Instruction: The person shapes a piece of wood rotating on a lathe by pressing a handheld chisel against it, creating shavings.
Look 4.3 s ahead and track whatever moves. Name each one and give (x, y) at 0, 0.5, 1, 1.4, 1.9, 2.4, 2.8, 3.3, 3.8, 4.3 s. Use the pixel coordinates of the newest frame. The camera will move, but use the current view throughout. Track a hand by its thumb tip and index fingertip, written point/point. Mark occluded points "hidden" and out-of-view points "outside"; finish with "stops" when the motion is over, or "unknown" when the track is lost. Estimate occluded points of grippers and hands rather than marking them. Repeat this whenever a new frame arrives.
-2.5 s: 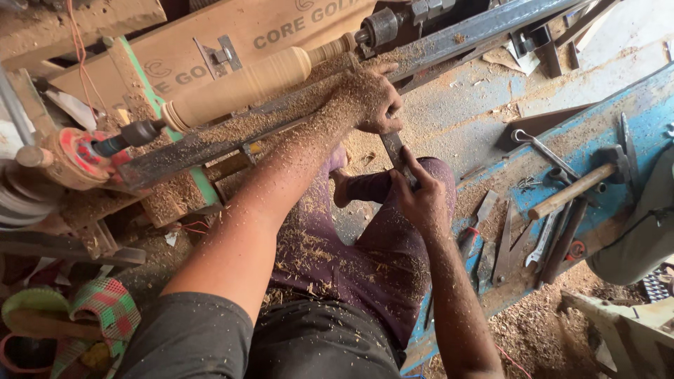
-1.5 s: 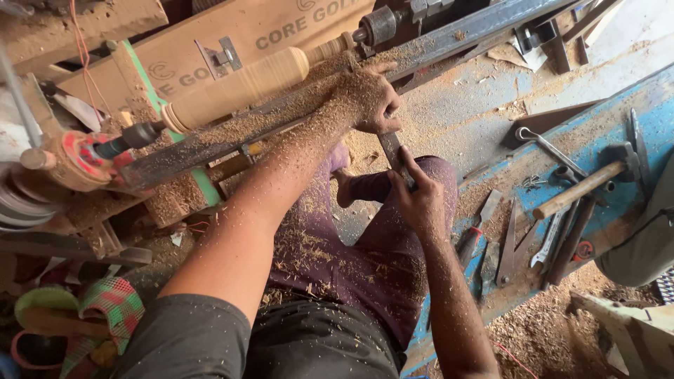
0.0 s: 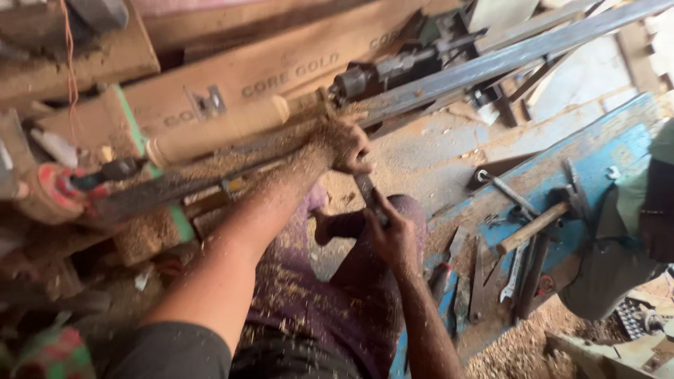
right hand: (366, 210)/(377, 185) (365, 210)/(376, 185) (367, 212)/(378, 188) (367, 211)/(378, 185) (362, 215)/(373, 191) stops

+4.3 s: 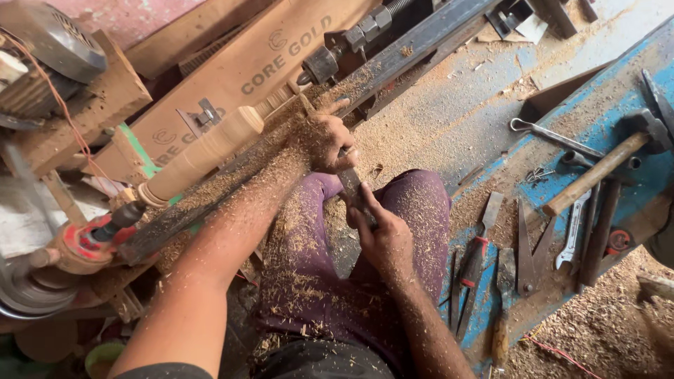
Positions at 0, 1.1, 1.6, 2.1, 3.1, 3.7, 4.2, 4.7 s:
flat metal chisel: (347, 175) (357, 169) stops
left hand: (357, 155)/(343, 154) (370, 149)/(362, 145) (368, 149)/(358, 146) (373, 153)/(356, 145) (364, 151)/(357, 147) stops
right hand: (352, 213)/(363, 183) (360, 206)/(374, 176) (368, 206)/(377, 177) (361, 207)/(373, 179) (365, 206)/(374, 177) (364, 204)/(375, 175) (363, 203)/(373, 173) (362, 202)/(372, 171)

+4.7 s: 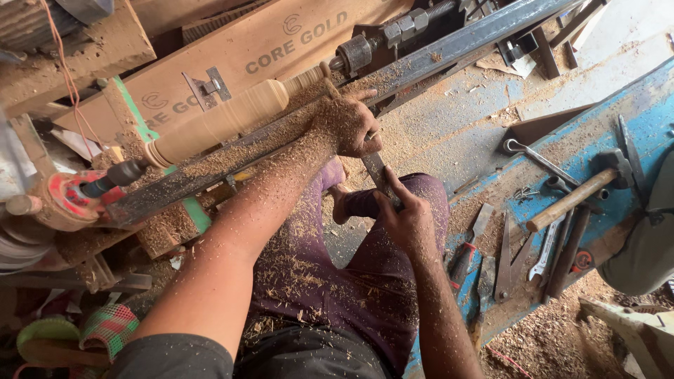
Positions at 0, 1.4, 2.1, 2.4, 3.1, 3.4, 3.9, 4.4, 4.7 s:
flat metal chisel: (371, 159) (363, 166) (349, 173) (347, 167) (338, 178) stops
left hand: (377, 145)/(368, 137) (380, 147)/(371, 137) (355, 157)/(344, 150) (349, 150)/(340, 156) (344, 161)/(332, 163) (346, 157)/(337, 161) (344, 156)/(340, 157) (340, 157)/(336, 165) (341, 162)/(331, 169)
right hand: (375, 196)/(386, 166) (367, 212)/(386, 186) (357, 215)/(370, 187) (360, 209)/(370, 181) (352, 222)/(362, 192) (351, 222)/(361, 193) (356, 220)/(363, 191) (348, 220)/(361, 192) (345, 219)/(358, 192)

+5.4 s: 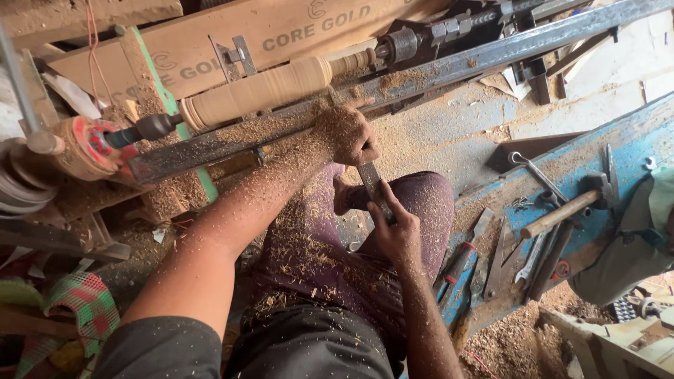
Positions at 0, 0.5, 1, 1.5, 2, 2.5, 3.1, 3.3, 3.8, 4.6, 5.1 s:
flat metal chisel: (365, 168) (359, 168) (368, 166) (362, 167) (356, 166) (352, 167) (357, 173) (360, 172) (355, 169) (352, 166) (351, 166)
left hand: (371, 148)/(364, 153) (371, 151)/(365, 153) (372, 147)/(366, 150) (370, 149)/(364, 151) (364, 150)/(354, 153) (364, 153)/(351, 150) (369, 146)/(350, 154) (368, 150)/(357, 154) (365, 147)/(350, 155) stops
right hand: (371, 205)/(384, 180) (359, 207)/(374, 182) (374, 204)/(385, 178) (365, 204)/(381, 180) (357, 205)/(373, 180) (349, 207)/(366, 182) (358, 211)/(375, 183) (362, 213)/(379, 187) (355, 209)/(373, 184) (350, 208)/(366, 183) (346, 206)/(364, 182)

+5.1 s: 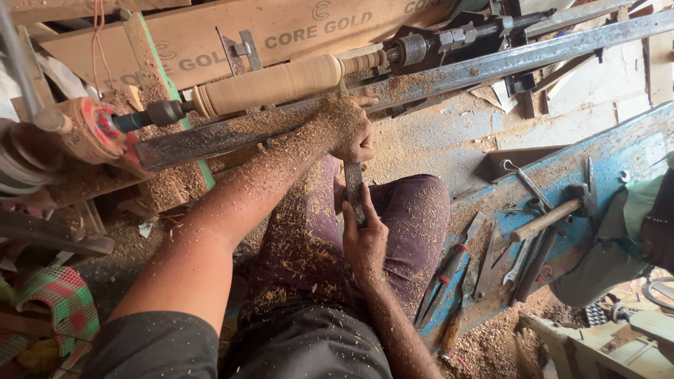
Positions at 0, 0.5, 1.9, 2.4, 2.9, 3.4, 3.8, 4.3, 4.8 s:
flat metal chisel: (353, 166) (352, 165) (347, 163) (364, 163) (368, 158) (379, 153) (368, 161) (377, 159) (365, 162)
left hand: (366, 151)/(351, 151) (366, 151)/(353, 148) (370, 151)/(359, 144) (375, 149)/(359, 147) (376, 142)/(355, 146) (380, 142)/(360, 146) (379, 141)/(361, 145) (386, 140)/(368, 142) (384, 140)/(368, 142)
right hand: (346, 205)/(364, 182) (343, 205)/(362, 181) (333, 204)/(357, 180) (360, 203)/(379, 178) (368, 197)/(385, 172) (386, 194)/(398, 167) (368, 200)/(385, 177) (383, 195)/(396, 170) (361, 201)/(379, 178)

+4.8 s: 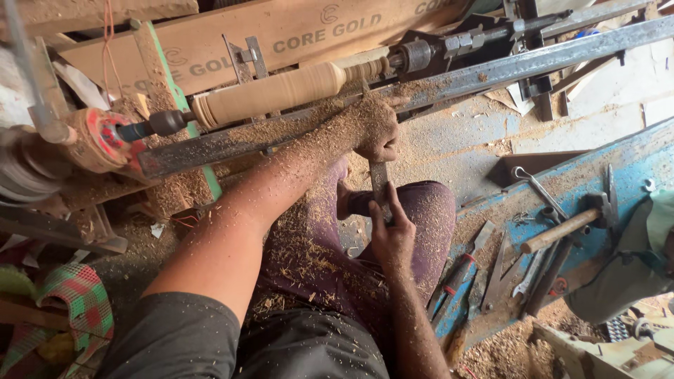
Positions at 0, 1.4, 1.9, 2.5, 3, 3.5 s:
flat metal chisel: (377, 166) (386, 163) (392, 160) (381, 162) (392, 160) (384, 163)
right hand: (373, 206)/(392, 183) (386, 199)/(403, 176) (395, 199)/(409, 175) (375, 203)/(394, 181) (396, 197)/(412, 174) (377, 200)/(397, 181)

